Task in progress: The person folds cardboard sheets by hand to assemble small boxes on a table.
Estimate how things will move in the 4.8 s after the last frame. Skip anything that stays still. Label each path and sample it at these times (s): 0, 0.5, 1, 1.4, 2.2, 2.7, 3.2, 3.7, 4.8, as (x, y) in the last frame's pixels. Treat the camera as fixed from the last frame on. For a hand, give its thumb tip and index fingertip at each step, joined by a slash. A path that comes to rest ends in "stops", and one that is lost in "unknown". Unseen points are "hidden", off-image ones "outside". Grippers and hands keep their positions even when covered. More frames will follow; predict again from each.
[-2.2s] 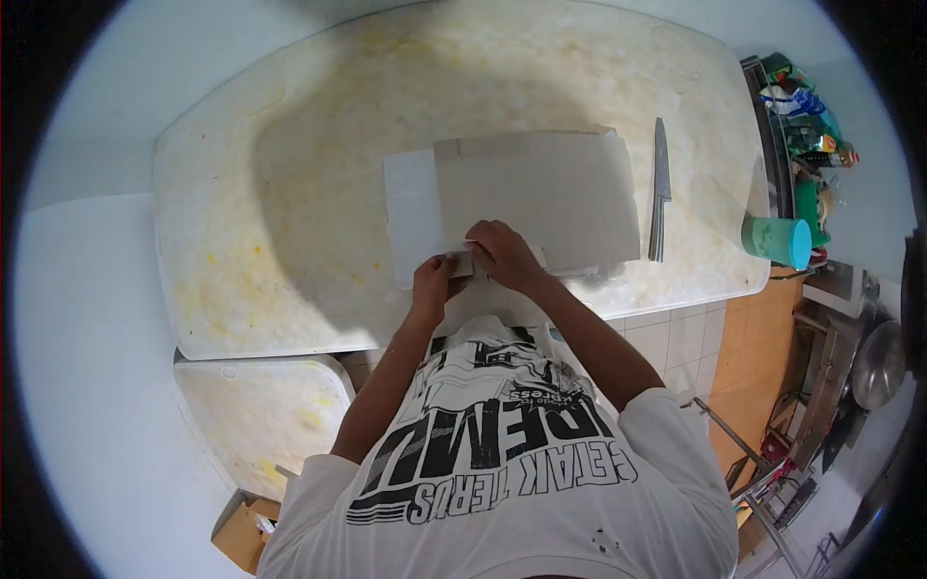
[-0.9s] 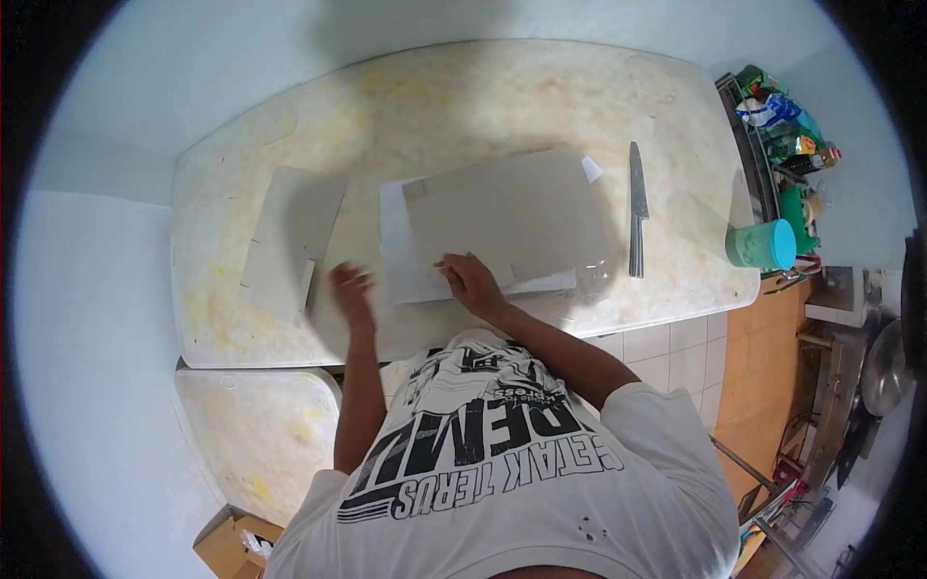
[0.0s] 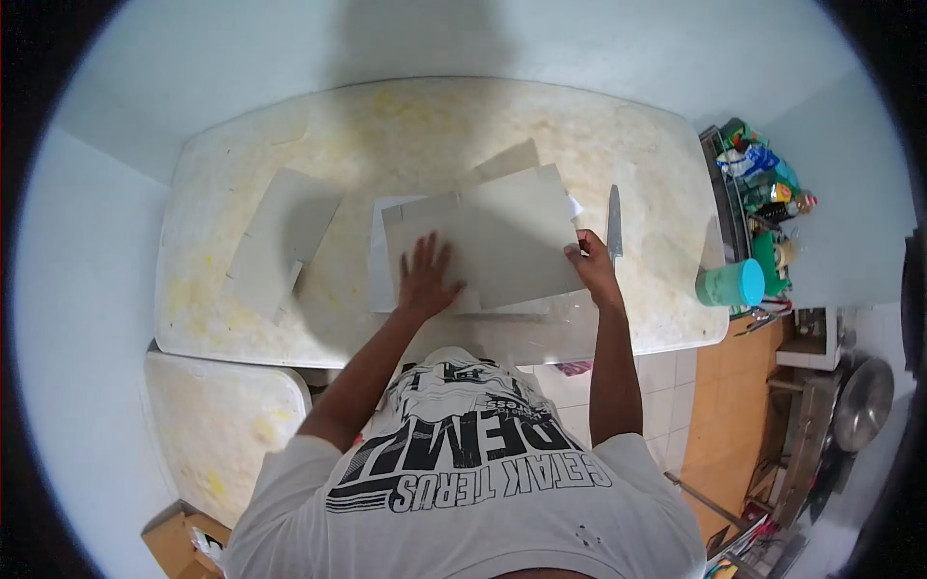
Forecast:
grey and white cardboard box blank: (485, 243) (484, 237) (496, 241) (501, 233) (492, 233) (486, 245) (472, 236) (463, 208) hidden
left hand: (461, 285)/(446, 241) (461, 285)/(463, 248) (452, 235)/(432, 197) (443, 229)/(433, 199) (460, 280)/(455, 244) (430, 271)/(451, 251) (442, 277)/(441, 250) unknown
right hand: (565, 246)/(567, 236) (549, 240)/(529, 229) (555, 244)/(528, 233) (555, 237)/(550, 231) (496, 279)/(516, 258) (507, 324)/(512, 283) (472, 304)/(482, 267) (466, 260)/(487, 231) unknown

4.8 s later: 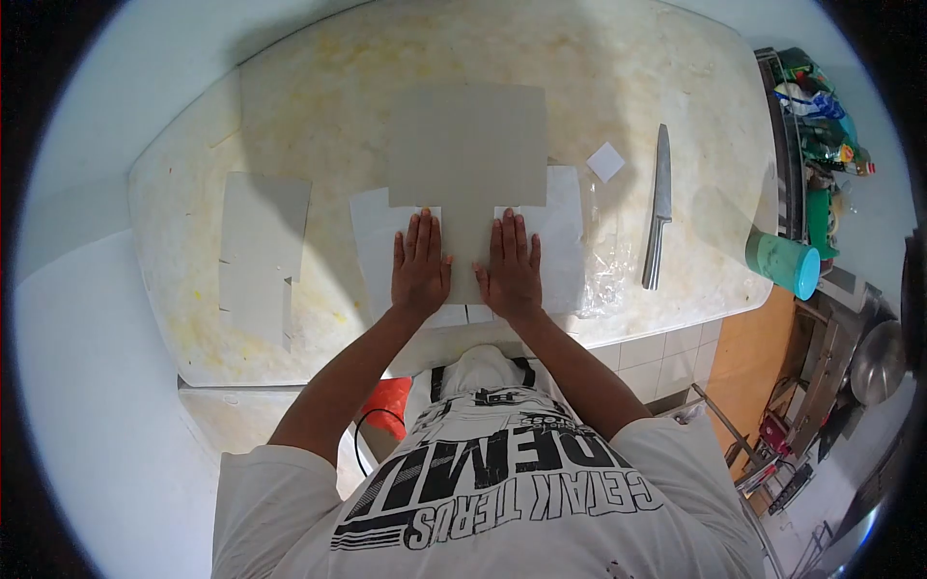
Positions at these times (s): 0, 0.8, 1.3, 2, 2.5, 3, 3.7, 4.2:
grey and white cardboard box blank: hidden (466, 203) (461, 195) (457, 207) (463, 216) (456, 203) (460, 288) (458, 296)

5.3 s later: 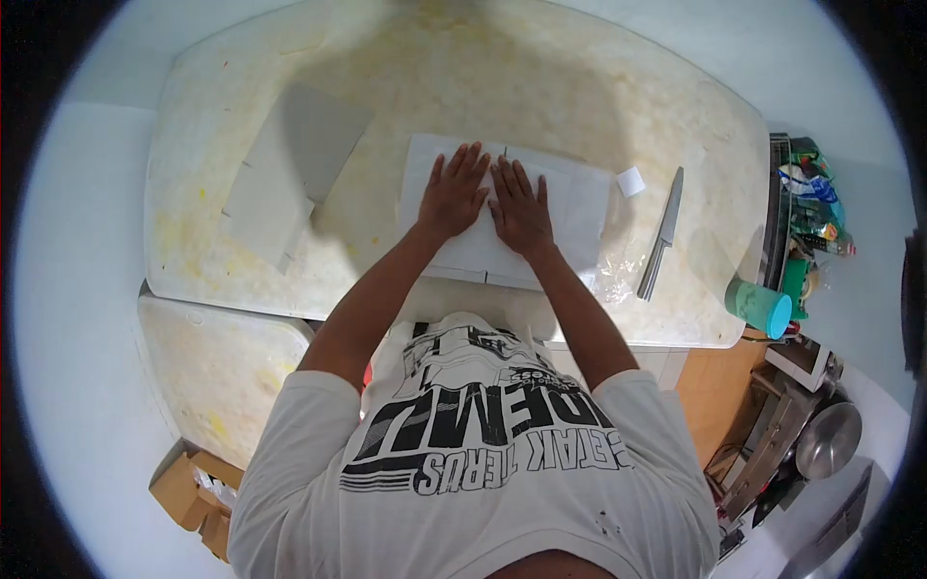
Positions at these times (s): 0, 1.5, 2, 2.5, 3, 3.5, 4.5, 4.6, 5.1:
grey and white cardboard box blank: (485, 207) (509, 227) (512, 229) (518, 275) (510, 224) (519, 223) (493, 254) (489, 254) (502, 246)
left hand: (482, 190)/(483, 156) (498, 288)/(521, 236) (515, 282)/(539, 259) (570, 216)/(562, 198) (411, 144)/(396, 129) (440, 248)/(417, 220) (415, 233)/(431, 196) (423, 220)/(445, 184) (489, 194)/(501, 163)
right hand: (495, 201)/(499, 167) (564, 292)/(578, 266) (572, 250)/(555, 249) (564, 266)/(589, 249) (564, 247)/(565, 243) (561, 258)/(564, 254) (569, 346)/(564, 304) (582, 323)/(576, 285) (568, 233)/(586, 213)

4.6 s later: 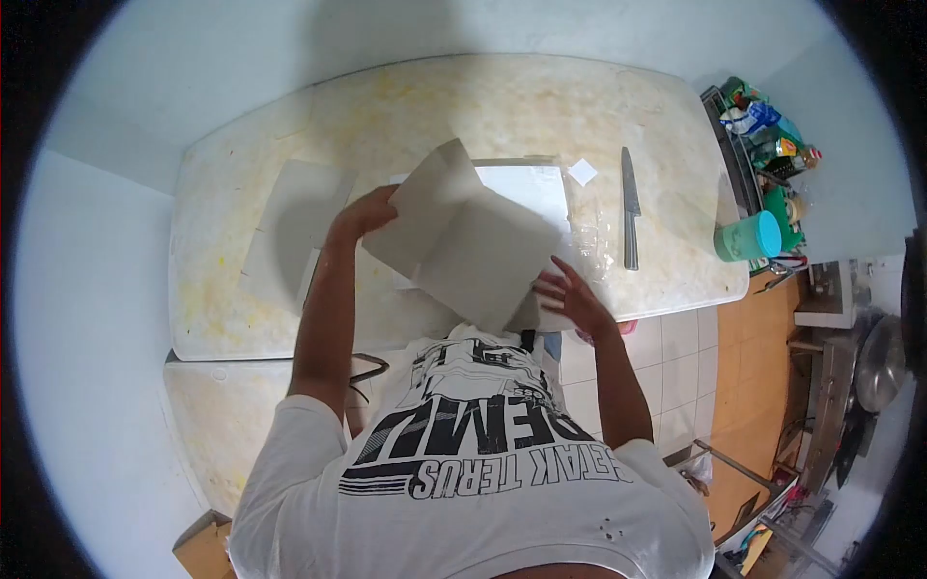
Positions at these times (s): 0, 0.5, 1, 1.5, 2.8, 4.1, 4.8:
grey and white cardboard box blank: (463, 239) (477, 237) (461, 212) (485, 229) (479, 165) (469, 158) (489, 173)
left hand: (402, 217)/(416, 192) (448, 186)/(454, 166) (428, 242)/(420, 231) (438, 283)/(424, 268) (441, 244)/(440, 229) (521, 248)/(510, 224) (496, 266)/(504, 241)
right hand: (565, 281)/(556, 261) (533, 217)/(544, 198) (509, 261)/(530, 221) (545, 280)/(543, 259) (516, 249)/(514, 242) (513, 198)/(527, 187) (530, 210)/(543, 202)

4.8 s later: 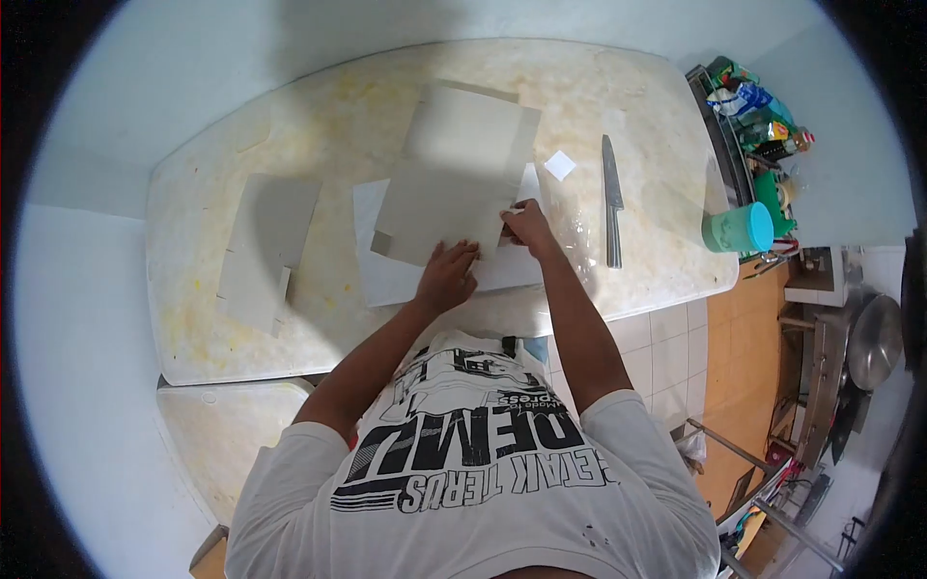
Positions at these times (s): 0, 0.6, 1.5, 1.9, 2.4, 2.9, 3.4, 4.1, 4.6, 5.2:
grey and white cardboard box blank: (456, 177) (481, 204) (465, 207) (460, 200) (471, 206) (469, 210) (476, 204) (484, 207) (489, 209) (491, 211)
left hand: (469, 278)/(476, 250) (466, 279)/(465, 268) (455, 263)/(453, 261) (454, 260)/(454, 256) (454, 268)/(457, 263) (451, 269)/(454, 266) (460, 275)/(457, 268) (468, 279)/(468, 278) (475, 276)/(475, 279) (478, 283)/(484, 281)
right hand: (502, 214)/(517, 203) (509, 272)/(538, 241) (520, 261)/(502, 251) (514, 243)/(509, 237) (500, 237)/(501, 227) (444, 313)/(441, 303) (465, 292)/(467, 286) (474, 298)/(474, 287) (489, 290)/(487, 292) (487, 292)/(486, 289)

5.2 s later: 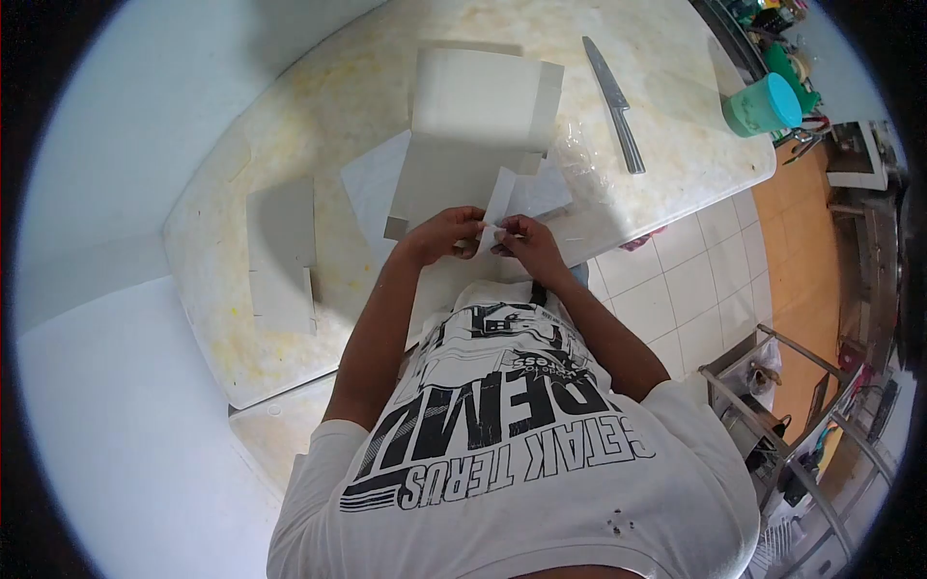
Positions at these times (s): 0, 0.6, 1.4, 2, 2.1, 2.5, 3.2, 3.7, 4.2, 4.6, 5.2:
grey and white cardboard box blank: (477, 148) (477, 149) (474, 145) (467, 140) (469, 141) (467, 135) (476, 146) (481, 136) (486, 139) (493, 140) (499, 138)
left hand: (485, 226)/(493, 223) (494, 227)/(488, 216) (501, 233)/(494, 222) (472, 241)/(468, 237) (476, 242)/(472, 237) (460, 210)/(454, 200) (455, 245)/(457, 229) (466, 209)/(468, 201) (487, 214)/(488, 205) stops
right hand: (499, 234)/(498, 231) (506, 235)/(502, 222) (509, 232)/(509, 228) (514, 221)/(511, 219) (517, 221)/(512, 218) (500, 217)/(495, 215) (501, 224)/(493, 223) (511, 217)/(505, 212) (509, 224)/(504, 216) (511, 224)/(507, 218) (516, 226)/(510, 219)

